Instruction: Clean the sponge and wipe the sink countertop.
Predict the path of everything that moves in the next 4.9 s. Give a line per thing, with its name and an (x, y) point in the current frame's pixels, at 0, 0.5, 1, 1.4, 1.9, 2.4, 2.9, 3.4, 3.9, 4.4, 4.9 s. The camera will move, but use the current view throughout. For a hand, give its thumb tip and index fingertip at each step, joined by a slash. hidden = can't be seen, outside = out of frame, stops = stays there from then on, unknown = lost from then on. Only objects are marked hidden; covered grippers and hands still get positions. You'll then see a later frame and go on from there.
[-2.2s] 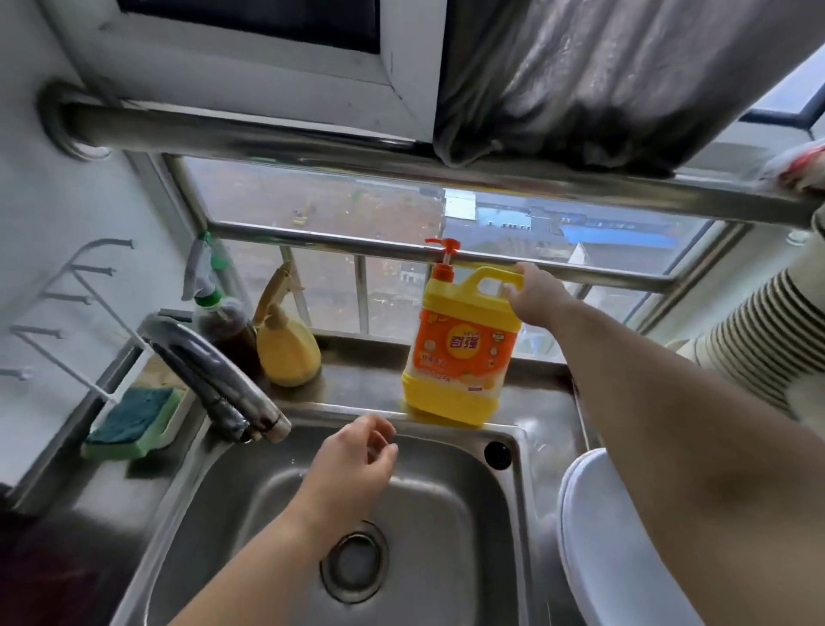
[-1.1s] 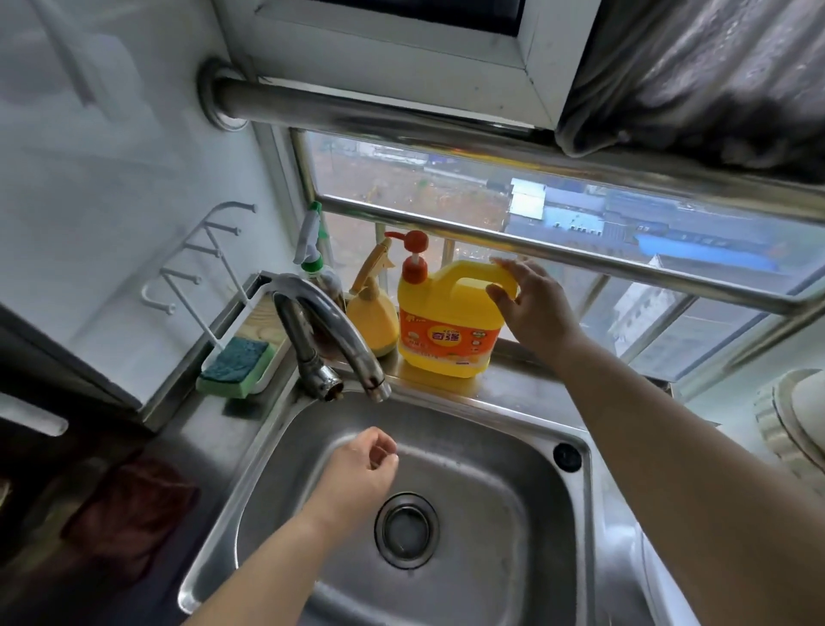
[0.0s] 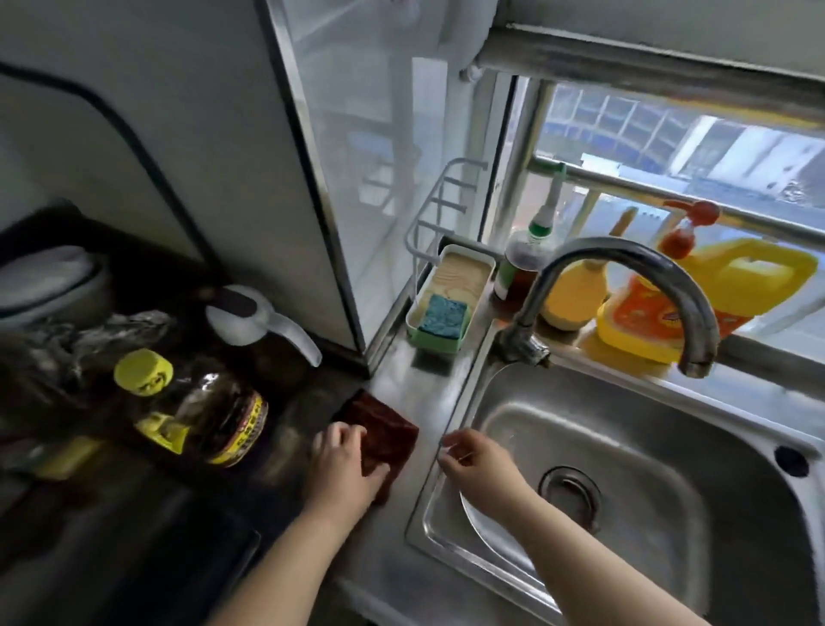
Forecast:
dark red cloth: (378, 436) (418, 410) (553, 484) (588, 497) (475, 392) (414, 376) (356, 517) (367, 570) outside outside outside
left hand: (385, 455)/(364, 423) (405, 410)/(406, 413) (525, 408)/(575, 458) (552, 462)/(570, 440) (388, 473)/(392, 462) (322, 478)/(331, 471) (317, 478)/(326, 474) (321, 512)/(332, 509) (416, 553)/(425, 559) outside outside
right hand: (438, 454)/(439, 443) (468, 453)/(466, 444) (572, 471)/(577, 461) (624, 485)/(582, 487) (458, 415)/(461, 401) (383, 387)/(397, 351) (321, 555)/(326, 491) (333, 619)/(336, 548) outside/(524, 625) outside outside

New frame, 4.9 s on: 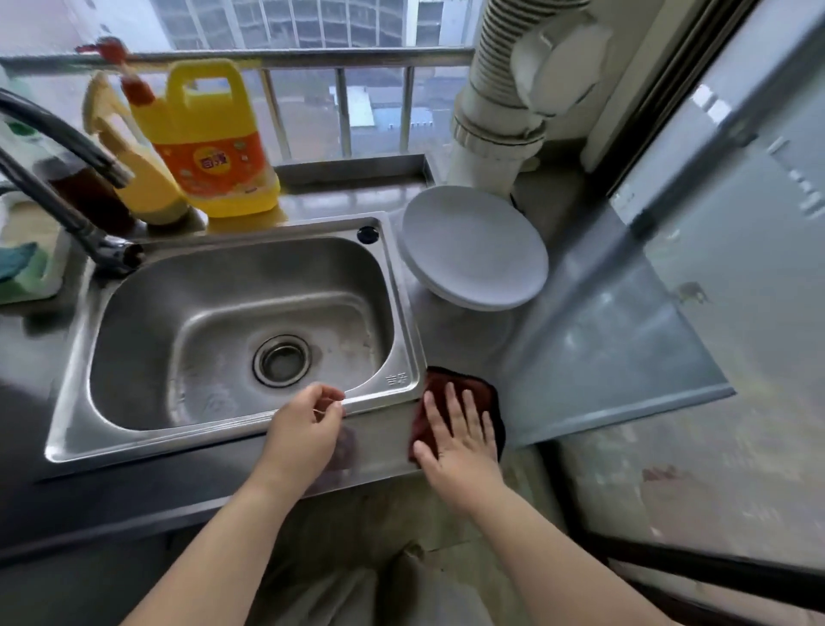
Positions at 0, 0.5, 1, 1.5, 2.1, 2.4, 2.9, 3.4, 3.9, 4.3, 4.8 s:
dark red cloth: (456, 413) (603, 365) (644, 368) (569, 327) (579, 235) (611, 268) (577, 248) (681, 333) (481, 354) (479, 335) (479, 335)
left hand: (336, 404)/(347, 401) (440, 381)/(451, 383) (528, 356)/(541, 356) (535, 334)/(555, 323) (555, 330)/(571, 321) (569, 304)/(578, 298) (570, 313)/(579, 308) (556, 331)/(570, 327) (420, 353)/(434, 346) (381, 259)/(389, 270) (433, 249)/(422, 267)
right hand: (421, 446)/(432, 387) (560, 375)/(574, 339) (604, 378)/(618, 344) (539, 367)/(527, 326) (547, 259)/(543, 229) (589, 301)/(568, 268) (550, 273)/(537, 241) (640, 353)/(657, 318) (444, 387)/(438, 339) (552, 290)/(533, 313) (536, 283)/(537, 289)

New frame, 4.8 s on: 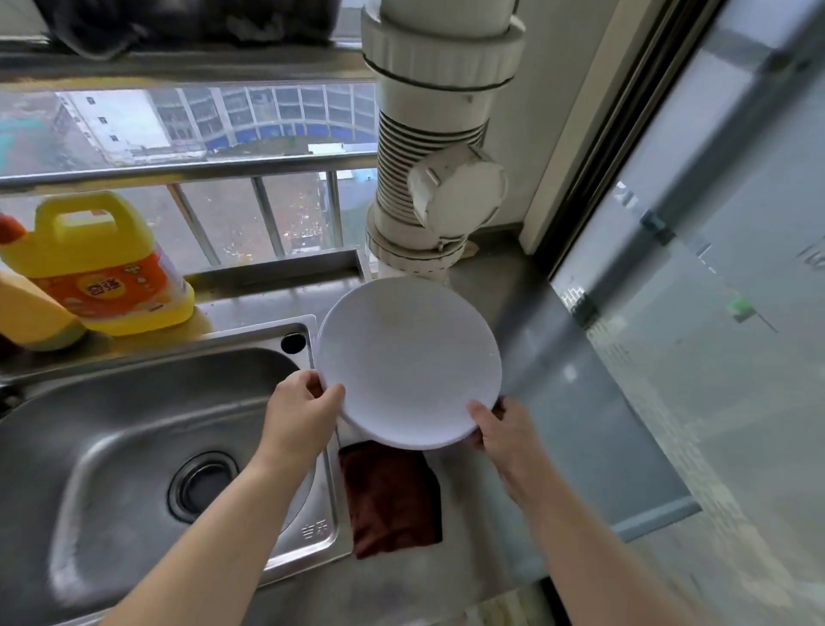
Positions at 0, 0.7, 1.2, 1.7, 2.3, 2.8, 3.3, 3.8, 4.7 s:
dark red cloth: (391, 497) (391, 497) (391, 497) (391, 497) (391, 497) (390, 480) (440, 372) (357, 430) (270, 304)
stack of white plates: (409, 361) (548, 368) (540, 371) stops
small white bowl: hidden (377, 361) (371, 369) (398, 360) (544, 362) stops
left hand: (340, 385)/(334, 399) (395, 365)/(385, 353) (355, 390)/(343, 390) (373, 390)/(384, 386) (524, 367)/(517, 372) (313, 442)/(324, 434) (300, 428)/(313, 422) (253, 438)/(265, 431) (165, 419)/(173, 408)
right hand: (467, 403)/(469, 408) (587, 414)/(593, 396) (581, 415)/(593, 418) (497, 396)/(496, 388) (584, 438)/(576, 435) (339, 551)/(347, 506) (413, 380)/(438, 348) (341, 450)/(336, 412) (266, 325)/(253, 308)

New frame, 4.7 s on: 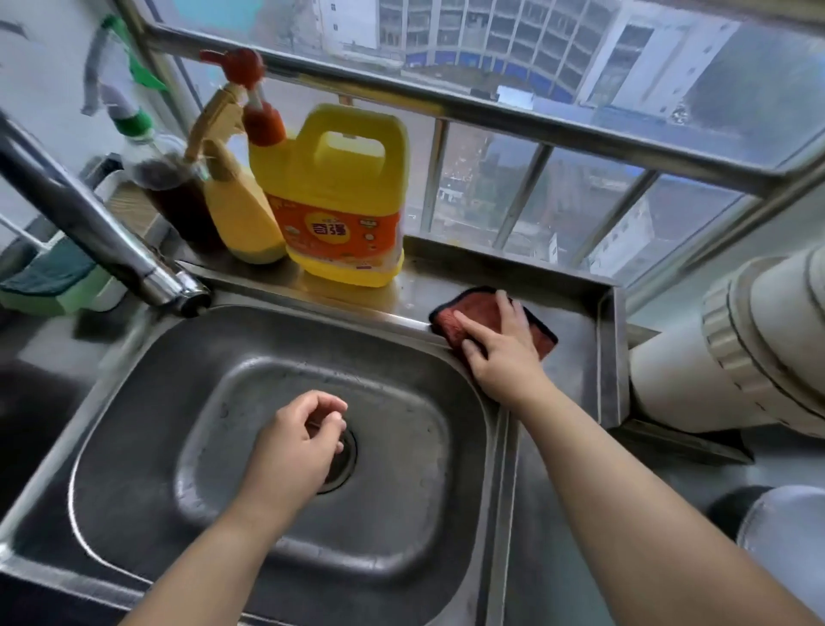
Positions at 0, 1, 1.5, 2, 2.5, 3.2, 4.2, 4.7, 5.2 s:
dark red cloth: (492, 325) (155, 282) (440, 457) outside outside outside (132, 395) (214, 336) (232, 345)
left hand: (333, 416)/(348, 414) (160, 402)/(166, 399) (287, 451)/(293, 457) (306, 501)/(313, 512) (225, 491)/(235, 498) outside (102, 403)/(110, 394) (167, 414)/(176, 408) (176, 411)/(187, 408)
right hand: (465, 337)/(457, 307) (269, 342)/(279, 317) (494, 481)/(479, 435) (450, 580)/(447, 509) outside/(383, 625) (78, 459)/(109, 401) (259, 397)/(270, 389) (313, 359)/(325, 344) (312, 358)/(322, 348)

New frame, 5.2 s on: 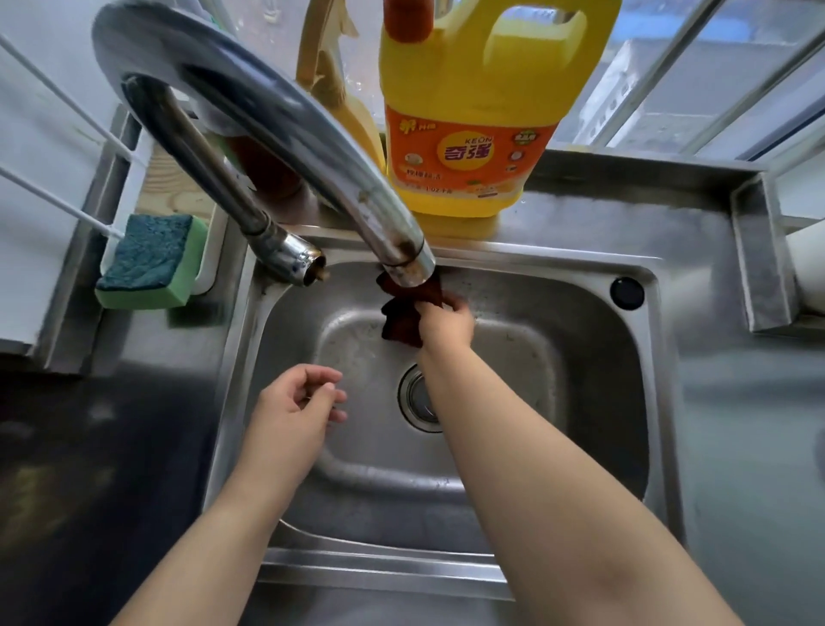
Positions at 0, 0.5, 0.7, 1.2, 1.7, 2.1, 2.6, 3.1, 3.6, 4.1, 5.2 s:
dark red cloth: (409, 310) (429, 303) (401, 314) (367, 310) (517, 320) (342, 319) (313, 452) (314, 458) (320, 441) (398, 489) (387, 521)
left hand: (327, 385)/(341, 380) (325, 390)/(339, 385) (323, 389)/(339, 383) (312, 396)/(328, 390) (327, 405)/(341, 398) (276, 413)/(290, 405) (233, 422)/(247, 412) (225, 437)/(241, 426) (234, 441)/(250, 430) (267, 449)/(282, 442) (324, 425)/(343, 418)
right hand: (419, 305)/(429, 293) (418, 309)/(410, 297) (411, 330)/(389, 308) (373, 320)/(381, 302) (518, 321)/(512, 320) (350, 331)/(352, 308) (324, 441)/(301, 433) (335, 442)/(310, 441) (340, 428)/(314, 426) (421, 472)/(380, 483) (409, 510)/(361, 517)

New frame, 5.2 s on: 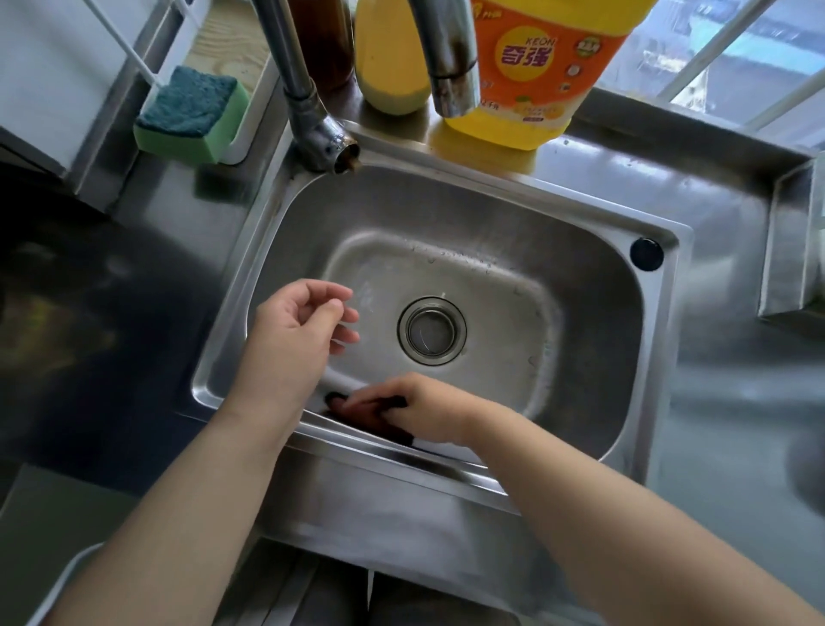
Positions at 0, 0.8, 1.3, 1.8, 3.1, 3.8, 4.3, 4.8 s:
dark red cloth: (369, 418) (432, 428) (461, 335) (539, 357) (583, 349) (541, 418) (562, 344) (563, 343)
left hand: (330, 301)/(350, 295) (326, 314)/(345, 309) (457, 340)/(458, 321) (529, 351)/(529, 332) (580, 352)/(575, 328) (541, 417)/(539, 396) (555, 348)/(546, 329) (554, 346)/(547, 323)
right hand: (390, 414)/(345, 408) (445, 433)/(411, 414) (465, 358)/(471, 324) (743, 412)/(728, 396) (657, 368)/(671, 391) (651, 371)/(670, 395) (652, 372)/(669, 396) (658, 369)/(671, 394)

